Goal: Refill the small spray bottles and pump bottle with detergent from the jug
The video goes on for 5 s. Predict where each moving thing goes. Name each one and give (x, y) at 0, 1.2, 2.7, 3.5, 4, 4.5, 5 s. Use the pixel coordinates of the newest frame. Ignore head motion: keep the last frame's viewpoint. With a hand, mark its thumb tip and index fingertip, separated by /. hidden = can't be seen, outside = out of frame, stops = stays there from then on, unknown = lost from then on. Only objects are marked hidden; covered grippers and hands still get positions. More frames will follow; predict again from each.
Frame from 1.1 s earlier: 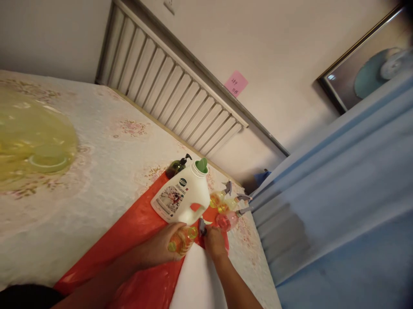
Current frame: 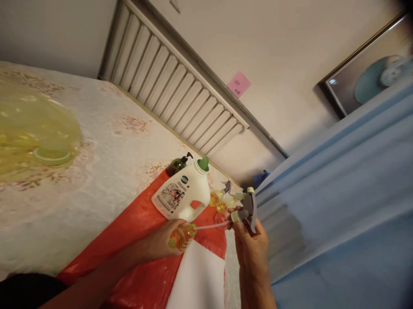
yellow spray bottle: (182, 236) hidden hidden (180, 240) (182, 240) (183, 248) (184, 249)
grey trigger spray head with tube: (248, 210) (202, 223) (203, 227) (203, 228) (201, 224) stops
right hand: (235, 219)/(236, 211) (191, 233)/(192, 227) (189, 232)/(193, 229) (188, 234)/(193, 232) (190, 232)/(195, 230) (190, 238)/(195, 232) (191, 241)/(198, 234)

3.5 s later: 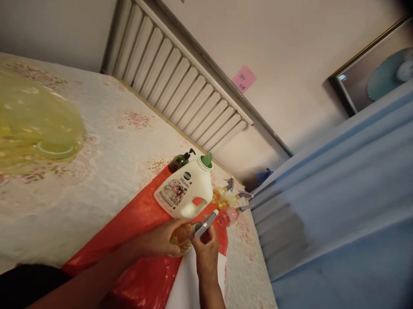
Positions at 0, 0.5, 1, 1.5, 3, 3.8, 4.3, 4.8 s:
yellow spray bottle: (182, 236) (184, 236) (185, 244) (186, 245) (187, 248) (188, 250) (183, 250) (191, 251)
left hand: (182, 252)/(195, 226) (186, 248)/(193, 220) (196, 243)/(195, 223) (194, 241)/(191, 229) (197, 247)/(196, 222) (201, 249)/(192, 222) (172, 238)/(171, 222) (141, 228)/(140, 228)
right hand: (190, 230)/(196, 228) (193, 228)/(197, 227) (193, 234)/(198, 228) (194, 237)/(201, 231) (201, 238)/(202, 223) (196, 237)/(198, 229) (197, 238)/(199, 231) (200, 237)/(202, 227)

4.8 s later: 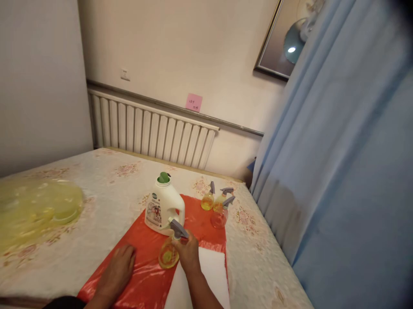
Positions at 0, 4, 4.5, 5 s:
yellow spray bottle: (169, 254) hidden hidden (202, 213)
grey trigger spray head with tube: (178, 229) (210, 194) stops
right hand: (175, 241)/(176, 233) (165, 183)/(161, 175) (167, 187)/(169, 183) (184, 189)/(182, 186)

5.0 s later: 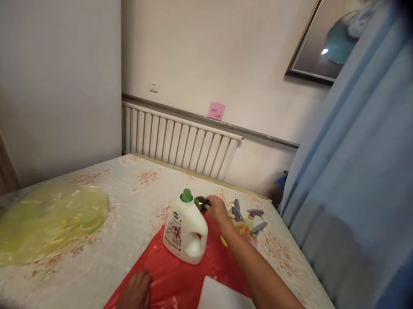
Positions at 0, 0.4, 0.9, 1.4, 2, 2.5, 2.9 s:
dark green pump bottle: (201, 204) (221, 235) (216, 279) (187, 308) outside (185, 308) (185, 308)
left hand: (147, 283)/(153, 278) (147, 285)/(153, 286) (139, 276)/(145, 273) outside/(183, 275) outside/(189, 286) outside/(182, 283) outside/(183, 283)
right hand: (207, 206)/(205, 203) (232, 237)/(228, 230) (236, 279)/(229, 271) (206, 308)/(195, 298) outside/(192, 304) outside/(190, 287) (189, 307)/(190, 296)

